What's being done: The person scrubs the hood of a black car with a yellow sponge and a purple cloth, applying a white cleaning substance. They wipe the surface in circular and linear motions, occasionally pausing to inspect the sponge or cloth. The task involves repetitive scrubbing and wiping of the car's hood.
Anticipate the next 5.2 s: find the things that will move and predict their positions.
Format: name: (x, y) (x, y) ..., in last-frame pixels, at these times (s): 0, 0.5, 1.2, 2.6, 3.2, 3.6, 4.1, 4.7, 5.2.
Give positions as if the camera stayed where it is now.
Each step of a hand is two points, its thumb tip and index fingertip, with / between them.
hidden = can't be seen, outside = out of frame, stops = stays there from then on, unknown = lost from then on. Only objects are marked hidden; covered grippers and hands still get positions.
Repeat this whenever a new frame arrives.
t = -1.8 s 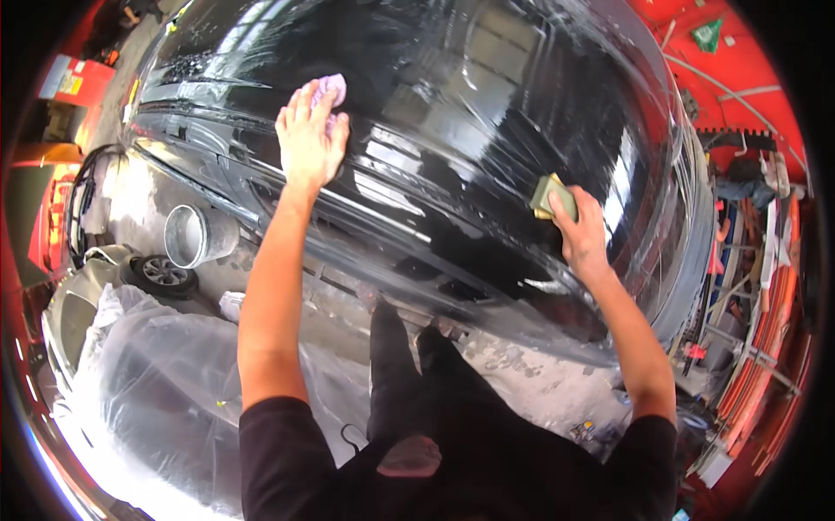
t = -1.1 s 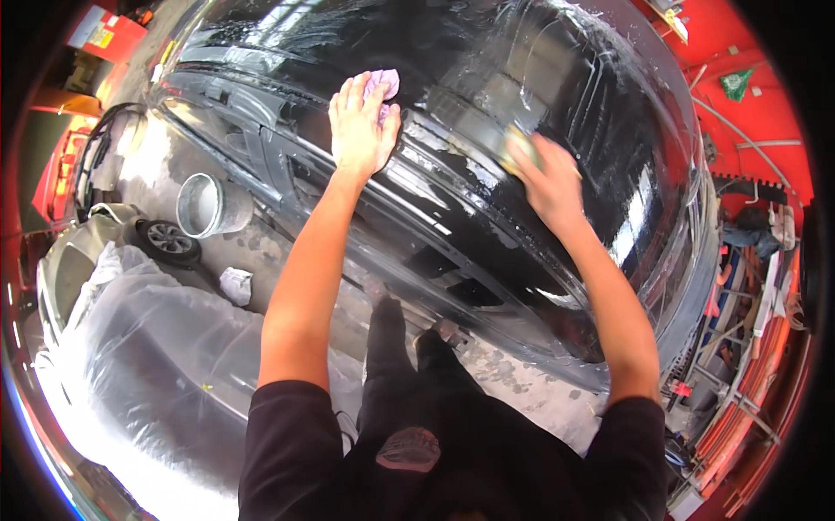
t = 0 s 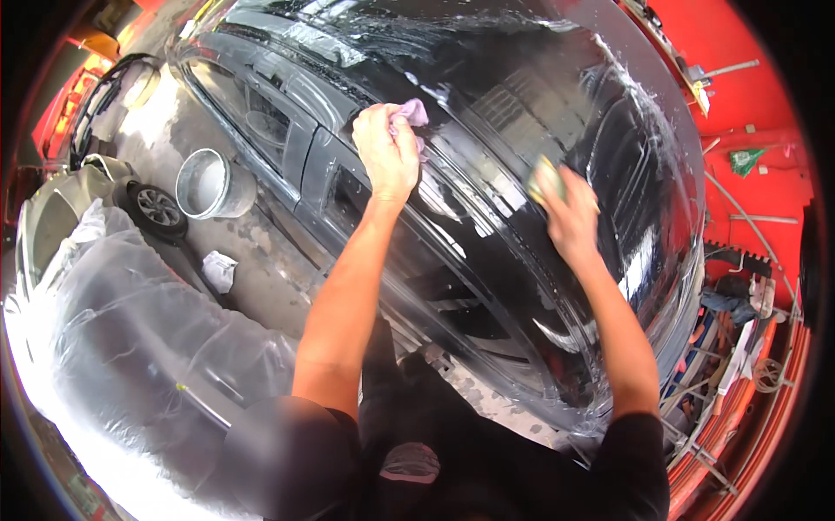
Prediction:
pale green sanding block: (547, 180) (515, 141) (574, 220) (591, 103) (620, 187) (662, 175) (672, 186) (653, 172) (608, 229)
yellow sandpaper sheet: (536, 193) (506, 156) (566, 235) (581, 103) (606, 188) (653, 170) (649, 170) (644, 170) (593, 227)
left hand: (407, 122)/(403, 112) (411, 127)/(401, 113) (418, 126)/(408, 110) (413, 113)/(397, 100) (405, 115)/(389, 100) (412, 114)/(395, 98) (398, 110)/(380, 96) (416, 120)/(400, 104) (493, 140)/(487, 97)
right hand: (549, 202)/(539, 175) (520, 165)/(504, 138) (575, 238)/(568, 211) (593, 119)/(599, 111) (619, 212)/(625, 195) (655, 185)/(662, 177) (666, 197)/(673, 189) (646, 183)/(654, 171) (595, 244)/(612, 224)

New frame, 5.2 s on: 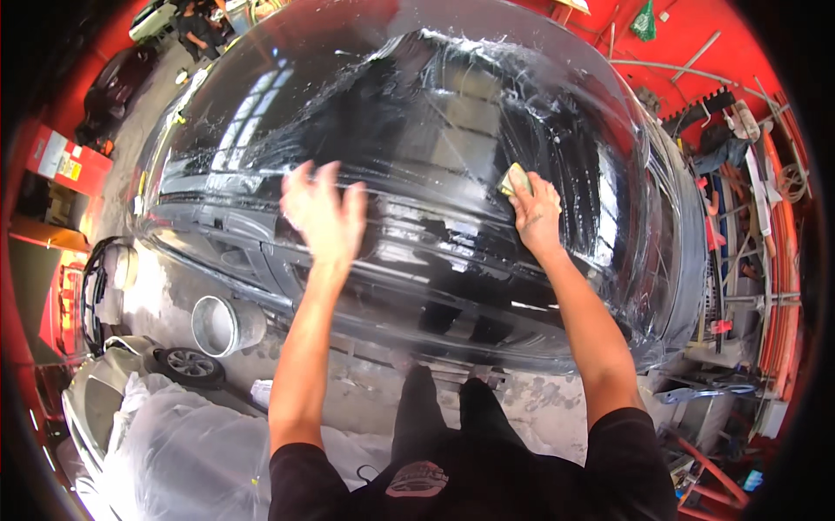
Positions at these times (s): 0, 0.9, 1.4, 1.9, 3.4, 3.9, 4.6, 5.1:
pale green sanding block: (515, 180) (470, 185) (421, 209) (476, 158) (506, 92) (500, 215) (567, 79) (508, 203)
yellow sandpaper sheet: (506, 188) (455, 178) (411, 246) (277, 140) stops
left hand: (356, 188)/(331, 164) (454, 289)/(424, 253) (395, 225)/(407, 212) (259, 135)/(228, 134) (317, 208)/(311, 192) (320, 201)/(311, 192) (313, 210)/(303, 199) (310, 201)/(300, 189)
right hand: (515, 200)/(513, 174) (467, 202)/(474, 166) (415, 226)/(422, 191) (474, 156)/(474, 147) (512, 103)/(511, 85) (514, 229)/(503, 202) (565, 79)/(569, 68) (522, 217)/(512, 194)

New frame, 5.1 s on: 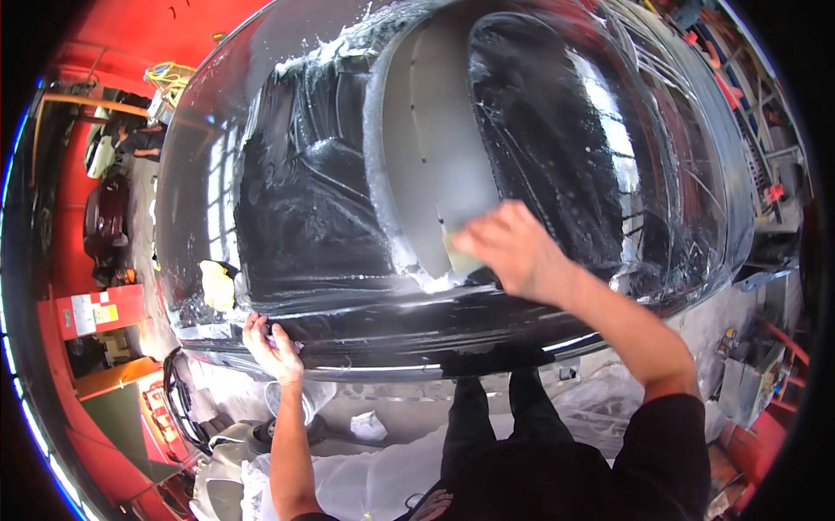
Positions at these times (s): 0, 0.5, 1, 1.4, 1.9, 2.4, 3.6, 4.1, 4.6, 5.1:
pale green sanding block: (463, 250) (544, 19) (411, 11) (402, 252) outside (354, 200) (364, 281) (347, 16) (326, 264) outside
left hand: (276, 324)/(263, 316) (289, 323)/(274, 313) (289, 332)/(273, 321) (289, 324)/(273, 315) (293, 328)/(278, 318) (289, 327)/(274, 316) (292, 321)/(278, 311) (296, 330)/(280, 319) (292, 319)/(276, 309) (297, 324)/(281, 315)
right hand: (491, 255)/(462, 240) (546, 27)/(552, 9) (424, 18)/(411, 2) (438, 260)/(402, 245) outside (389, 201)/(349, 189) (390, 281)/(357, 271) (351, 21)/(349, 8) (355, 258)/(315, 258) (382, 4)/outside

